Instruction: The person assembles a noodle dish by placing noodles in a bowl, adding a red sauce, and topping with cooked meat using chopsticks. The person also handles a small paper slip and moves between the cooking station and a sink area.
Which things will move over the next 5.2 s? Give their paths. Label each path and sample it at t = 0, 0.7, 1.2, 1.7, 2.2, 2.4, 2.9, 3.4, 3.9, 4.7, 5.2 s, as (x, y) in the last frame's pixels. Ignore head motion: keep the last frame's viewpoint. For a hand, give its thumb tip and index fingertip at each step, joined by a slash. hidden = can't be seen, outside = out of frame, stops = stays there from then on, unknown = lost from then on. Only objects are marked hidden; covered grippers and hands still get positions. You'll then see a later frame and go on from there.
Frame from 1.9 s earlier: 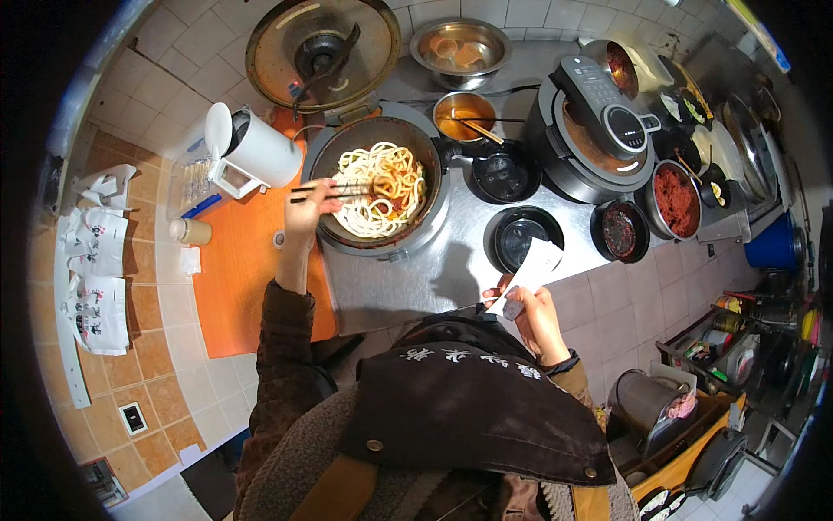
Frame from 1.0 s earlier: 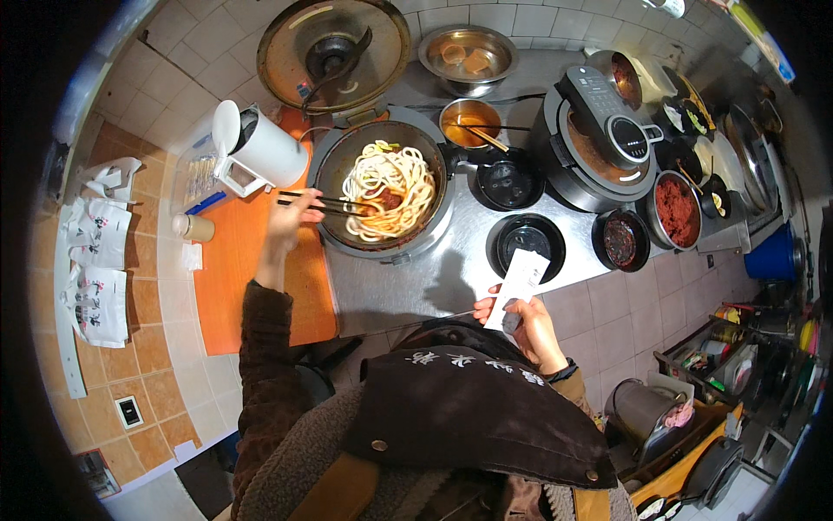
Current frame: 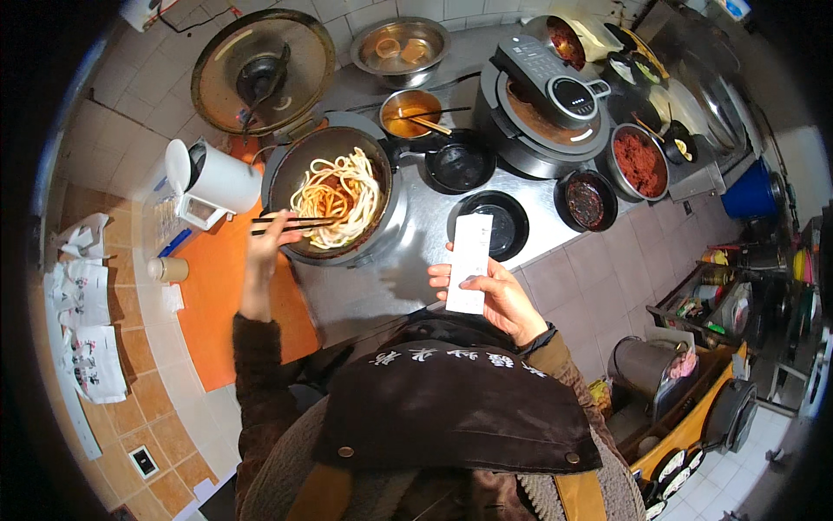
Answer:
black chopsticks: (293, 224) (268, 199) (276, 217) (284, 217) (287, 201) (276, 186) (279, 184) (265, 204) (282, 194) (304, 197) (259, 203)
left hand: (281, 211)/(292, 216) (262, 187)/(269, 189) (266, 206)/(271, 206) (269, 206)/(279, 203) (284, 191)/(295, 194) (272, 178)/(281, 178) (273, 175)/(279, 177) (257, 192)/(263, 197) (277, 184)/(287, 184) (308, 188)/(315, 189) (251, 195)/(260, 192)
right hand: (469, 287)/(449, 249) (476, 300)/(456, 234) (473, 298)/(450, 231) (473, 297)/(450, 234) (477, 299)/(456, 237) stops

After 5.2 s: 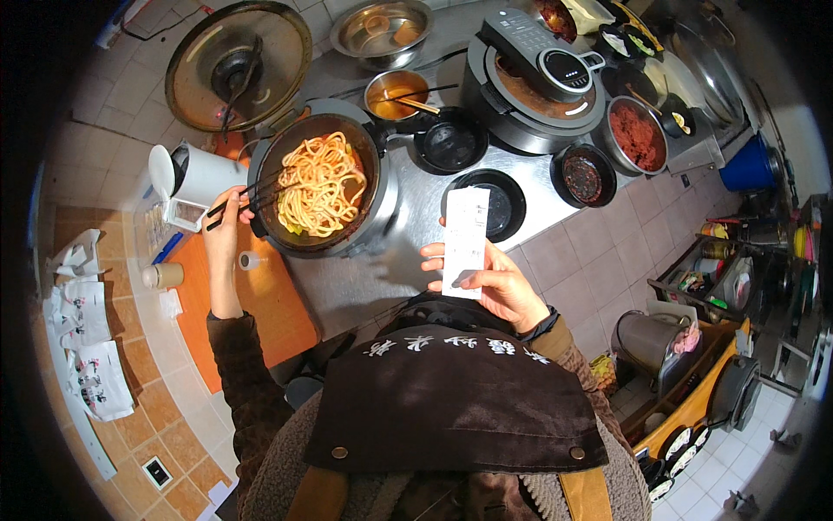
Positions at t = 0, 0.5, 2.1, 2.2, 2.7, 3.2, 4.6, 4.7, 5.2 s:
black chopsticks: (245, 201) (300, 189) (266, 218) (269, 209) (279, 200) (279, 222) (254, 200) (257, 187) hidden
white paper slip: (460, 243) (458, 245) (455, 252) (453, 252) (442, 261) (440, 260) (408, 246) stops
left hand: (236, 194)/(245, 189) (290, 182)/(302, 181) (267, 211)/(275, 209) (262, 205)/(270, 203) (278, 197)/(282, 189) (273, 218)/(278, 211) (236, 198)/(243, 192) (254, 180)/(261, 173) (409, 122)/(414, 117)

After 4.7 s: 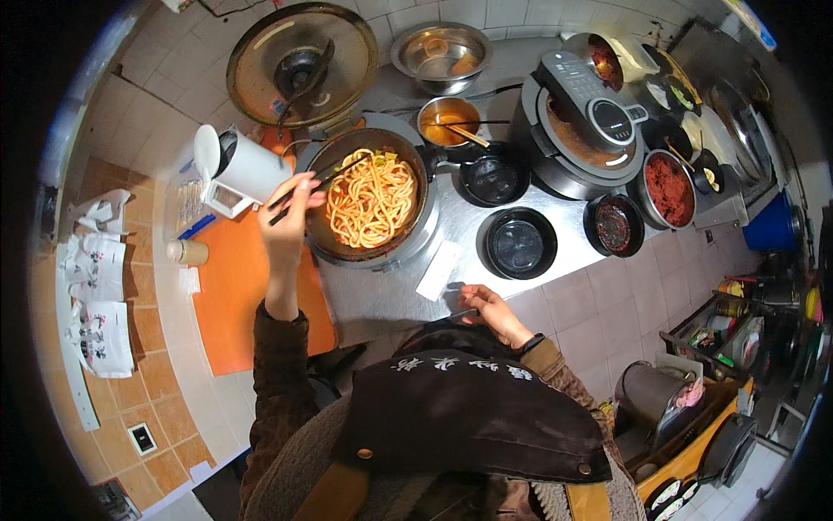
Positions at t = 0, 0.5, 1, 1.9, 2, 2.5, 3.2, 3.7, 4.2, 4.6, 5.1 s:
small translucent plastic cup: (463, 64) (463, 64) (460, 66) (418, 87) (388, 115) (309, 180) (386, 96) (441, 49) (458, 55) stops
left hand: (305, 181)/(313, 175) (458, 150)/(463, 146) (462, 68)/(461, 66) (412, 92)/(403, 86) (380, 121)/(371, 115) (306, 195)/(301, 190) (386, 104)/(374, 102) (443, 72)/(438, 71) (455, 133)/(464, 116) (452, 243)/(455, 227) (498, 275)/(492, 266)
right hand: (469, 301)/(462, 292) (487, 301)/(478, 297) (533, 315)/(525, 307) (524, 288)/(513, 286) (521, 291)/(511, 288) (513, 301)/(503, 298) (519, 295)/(509, 292) (550, 301)/(540, 295) (529, 284)/(519, 280) (530, 295)/(522, 312) (690, 225)/(680, 237)

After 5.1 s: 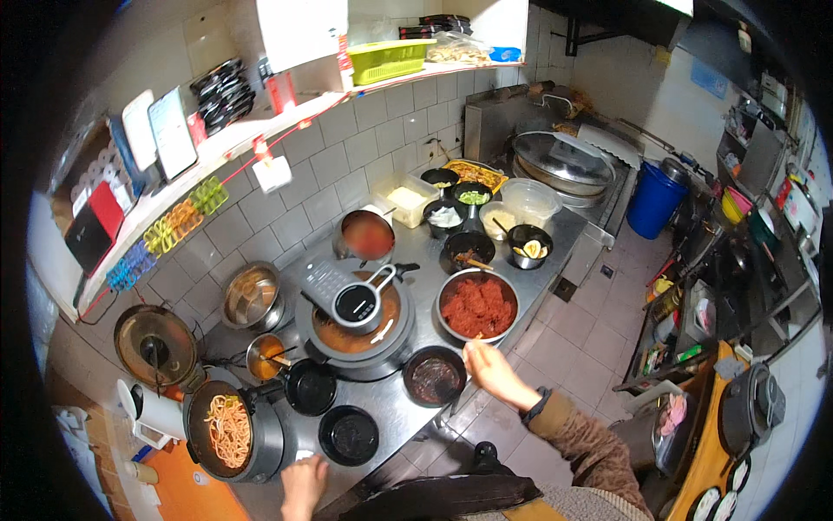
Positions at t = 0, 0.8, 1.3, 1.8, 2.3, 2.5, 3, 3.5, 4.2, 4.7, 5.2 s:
clear plastic bag of flatbread pieces: (458, 48) (458, 48) (441, 55) (455, 53) (436, 57) (443, 58) (448, 49) (436, 51) (439, 54) (459, 50) (459, 50)
handful of flatbread pieces: hidden hidden hidden hidden hidden hidden hidden hidden (429, 37) (462, 26) (460, 212)
left hand: (325, 468)/(319, 463) (416, 342)/(410, 340) (494, 326)/(485, 330) (490, 321)/(481, 326) (493, 328)/(487, 334) (492, 329)/(489, 338) (491, 336)/(489, 345) (490, 341)/(487, 349) (490, 343)/(489, 352) (495, 340)/(490, 349) (486, 284)/(469, 274)
right hand: (468, 344)/(468, 360) (502, 43)/(498, 46) (444, 28)/(438, 17) (449, 36)/(441, 37) (424, 32)/(431, 33) (429, 35)/(440, 40) (449, 28)/(453, 29) (428, 56)/(425, 54) (424, 39)/(420, 36) (456, 15)/(448, 19) (450, 192)/(433, 207)

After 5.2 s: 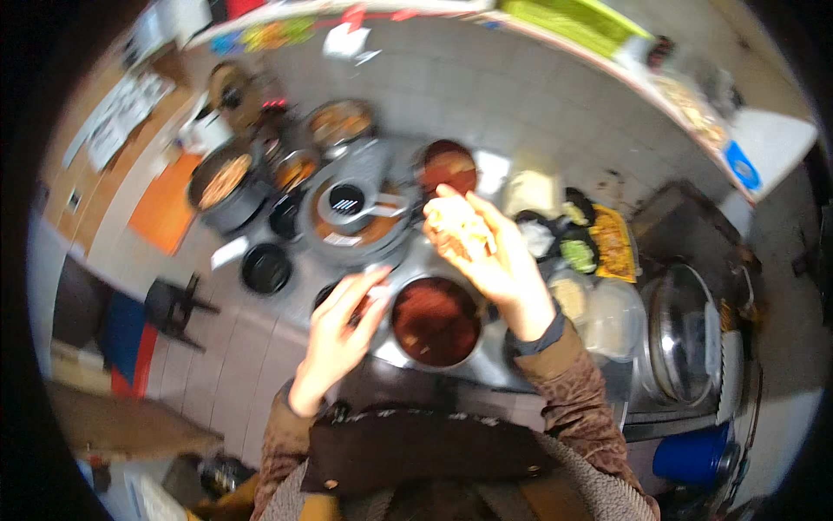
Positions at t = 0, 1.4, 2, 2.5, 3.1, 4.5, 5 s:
handful of flatbread pieces: (459, 227) (212, 244) (227, 240) (228, 244) (230, 242) (229, 250) (225, 241)
left hand: (381, 305)/(380, 278) (208, 251)/(215, 240) (206, 242)/(216, 235) (220, 244)/(232, 241) (243, 251)/(254, 244) (240, 259)/(249, 250) (253, 289)/(259, 292)
right hand: (474, 197)/(440, 191) (239, 241)/(227, 235) (281, 247)/(282, 239) (271, 263)/(274, 253) (268, 254)/(265, 253) (278, 253)/(276, 250) (292, 276)/(294, 274)

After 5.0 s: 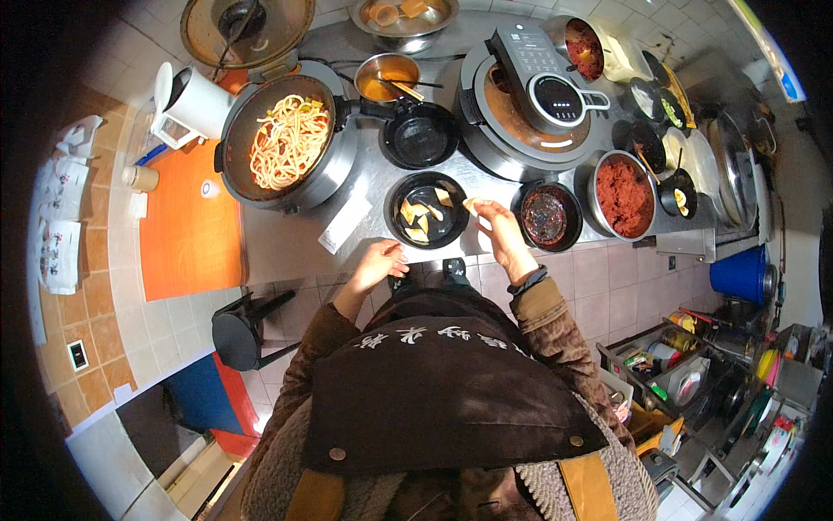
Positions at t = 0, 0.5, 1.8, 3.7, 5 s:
white paper slip: (344, 224) (340, 224) hidden (250, 275) (127, 256)
left hand: (399, 248)/(404, 247) (333, 229)/(329, 223) (398, 257)/(389, 247) (275, 276)/(290, 274) (185, 241)/(189, 250)
right hand: (479, 207)/(475, 204) (452, 215)/(450, 213) unknown

